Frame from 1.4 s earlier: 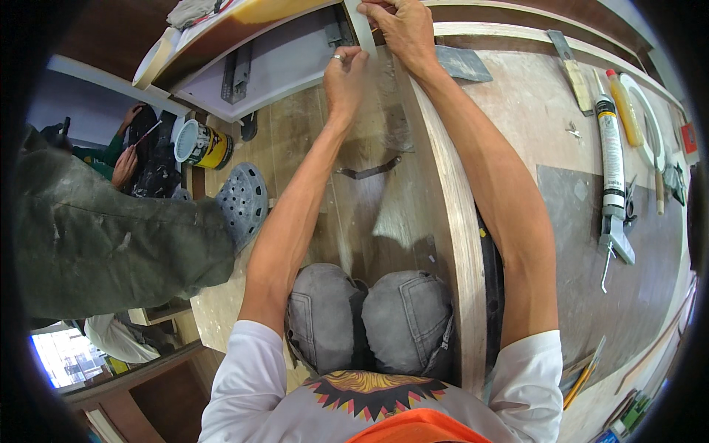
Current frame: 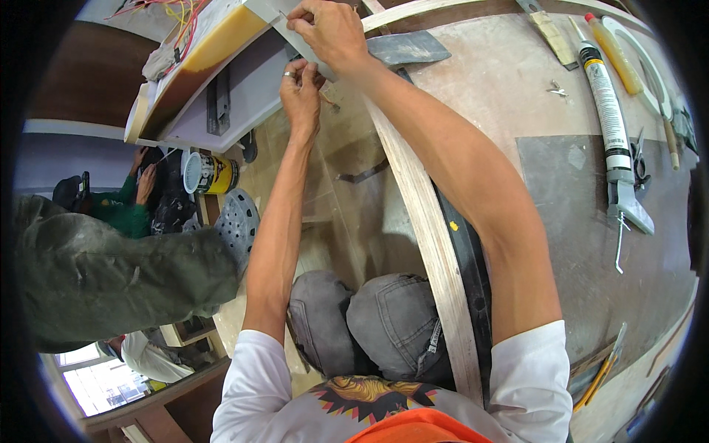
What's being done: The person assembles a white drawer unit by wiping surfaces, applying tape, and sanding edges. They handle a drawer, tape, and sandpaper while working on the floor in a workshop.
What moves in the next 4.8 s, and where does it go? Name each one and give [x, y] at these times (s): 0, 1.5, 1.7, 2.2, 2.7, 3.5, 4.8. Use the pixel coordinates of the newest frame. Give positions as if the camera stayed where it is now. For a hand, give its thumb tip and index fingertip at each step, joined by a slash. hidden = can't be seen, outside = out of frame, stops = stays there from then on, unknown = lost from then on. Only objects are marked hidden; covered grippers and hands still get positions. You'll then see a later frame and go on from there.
white edge banding strip: [304, 48] [323, 37] [323, 38] stops
left hand: [310, 63]/[311, 63] [323, 53]/[329, 53] [322, 52]/[324, 51] [322, 52]/[325, 52] [324, 51]/[325, 52] [325, 49]/[314, 55] [327, 60]/[316, 58]
right hand: [290, 23]/[293, 19] [309, 10]/[316, 5] [311, 10]/[318, 4] [295, 26]/[316, 9] [295, 24]/[315, 5] [296, 26]/[316, 5] [308, 31]/[322, 10]

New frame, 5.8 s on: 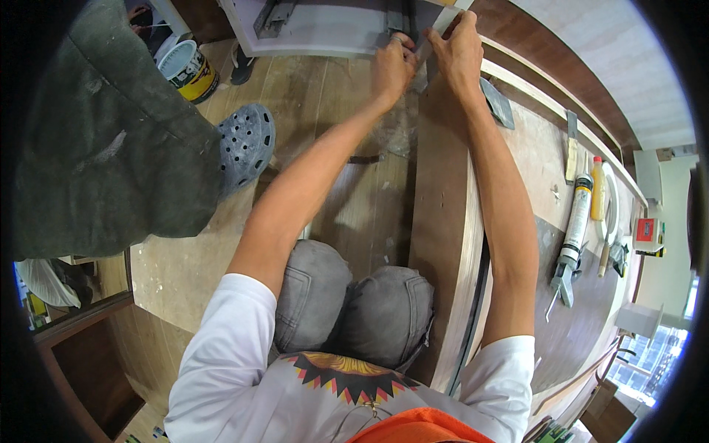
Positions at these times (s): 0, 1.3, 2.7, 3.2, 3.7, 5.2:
metal file with wooden handle: [608, 236] [608, 236] [608, 236] hidden hidden [659, 150]
white edge banding strip: [428, 44] [510, 75] [481, 58] [463, 48] [435, 37] [465, 38]
left hand: [412, 56]/[409, 46] [407, 53]/[395, 53] [399, 56]/[384, 52] [392, 52]/[384, 45] [380, 41]/[373, 35] [409, 74]/[406, 66]
right hand: [425, 28]/[455, 22] [447, 7]/[447, 9] [466, 15]/outside [599, 208]/[606, 203] [535, 372]/[538, 371] [672, 125]/[666, 113]

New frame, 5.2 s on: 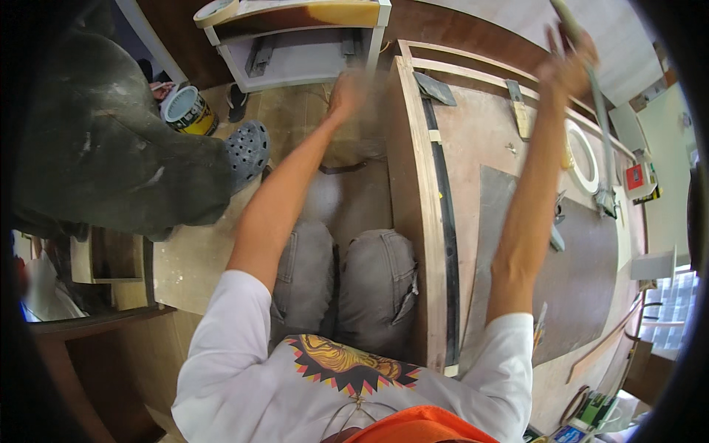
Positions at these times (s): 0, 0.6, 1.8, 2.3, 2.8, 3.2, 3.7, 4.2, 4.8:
metal file with wooden handle: [593, 80] [424, 102] [374, 101] [374, 123] [398, 129] [414, 119] [392, 127] [386, 128] [367, 146]
left hand: [377, 91]/[374, 85] [375, 157]/[371, 152] [362, 124]/[358, 122] [328, 65]/[350, 72] [383, 59]/[393, 74] [375, 64]/[389, 82] [373, 98]/[379, 109] [365, 79]/[380, 97] [382, 94]/[381, 110]
right hand: [589, 49]/[584, 44] [419, 57]/[414, 56] [384, 55]/[379, 53] [342, 90]/[341, 77] [394, 97]/[395, 78] [388, 85]/[387, 76] [373, 88]/[372, 81] [373, 96]/[369, 91] [368, 133]/[374, 119]

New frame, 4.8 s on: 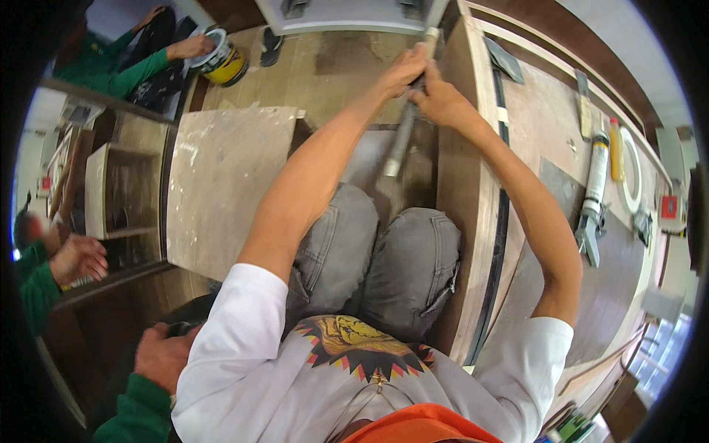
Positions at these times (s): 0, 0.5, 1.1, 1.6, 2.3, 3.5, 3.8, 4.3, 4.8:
metal file with wooden handle: [411, 105] [420, 93] [413, 105] [422, 86] [422, 76] [457, 100] [457, 80] [470, 75] [468, 68]
left hand: [432, 49]/[429, 66] [429, 53]/[431, 73] [425, 48]/[433, 68] [429, 42]/[434, 56] [425, 20]/[439, 40] [417, 28]/[428, 41] [426, 36]/[432, 49] [435, 56]/[435, 66] [437, 64]/[433, 74]
right hand: [413, 90]/[420, 75] [403, 102]/[404, 77] [400, 90]/[394, 69] [407, 87]/[400, 68] [416, 84]/[408, 66] [453, 74]/[455, 50] [452, 63]/[451, 38] [459, 62]/[462, 36] [461, 57]/[461, 31]

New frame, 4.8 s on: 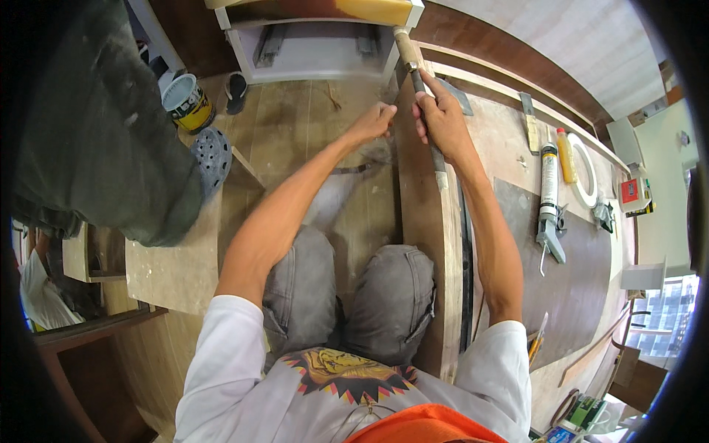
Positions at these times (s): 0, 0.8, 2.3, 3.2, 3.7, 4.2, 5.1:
metal file with wooden handle: [425, 109] [410, 135] [359, 159] [316, 190] hidden hidden hidden
black-handled scissors: [562, 219] [562, 219] [562, 219] [561, 88] [415, 102] [330, 125] [344, 97]
left hand: [396, 106]/[393, 116] [391, 120]/[387, 121] [377, 147]/[367, 151] [331, 185]/[323, 186] [329, 160]/[324, 164] outside outside
right hand: [419, 99]/[418, 75] [401, 122]/[404, 102] [573, 184]/[579, 195] [559, 62]/[543, 61] outside [333, 115]/[333, 113] [342, 94]/[335, 86]

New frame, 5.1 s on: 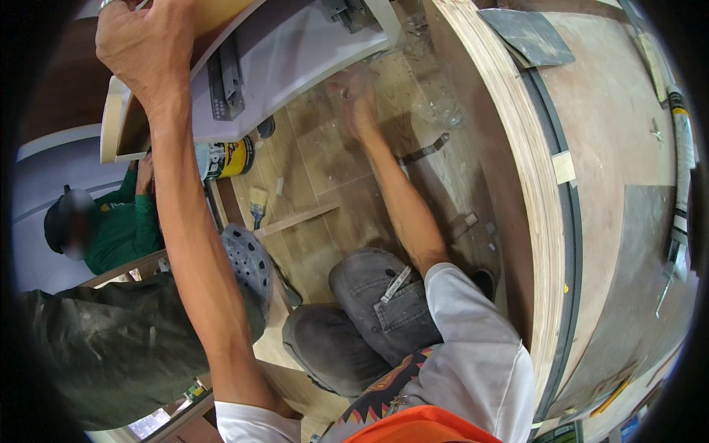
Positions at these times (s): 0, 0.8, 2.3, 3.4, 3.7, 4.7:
black-handled scissors: [366, 69] [375, 57] [382, 58] stops
right hand: [354, 74]/[346, 59] [363, 64]/[361, 45] [365, 63]/[367, 44] [374, 71]/[363, 45] [374, 69]/[362, 49] [359, 68]/[371, 46]

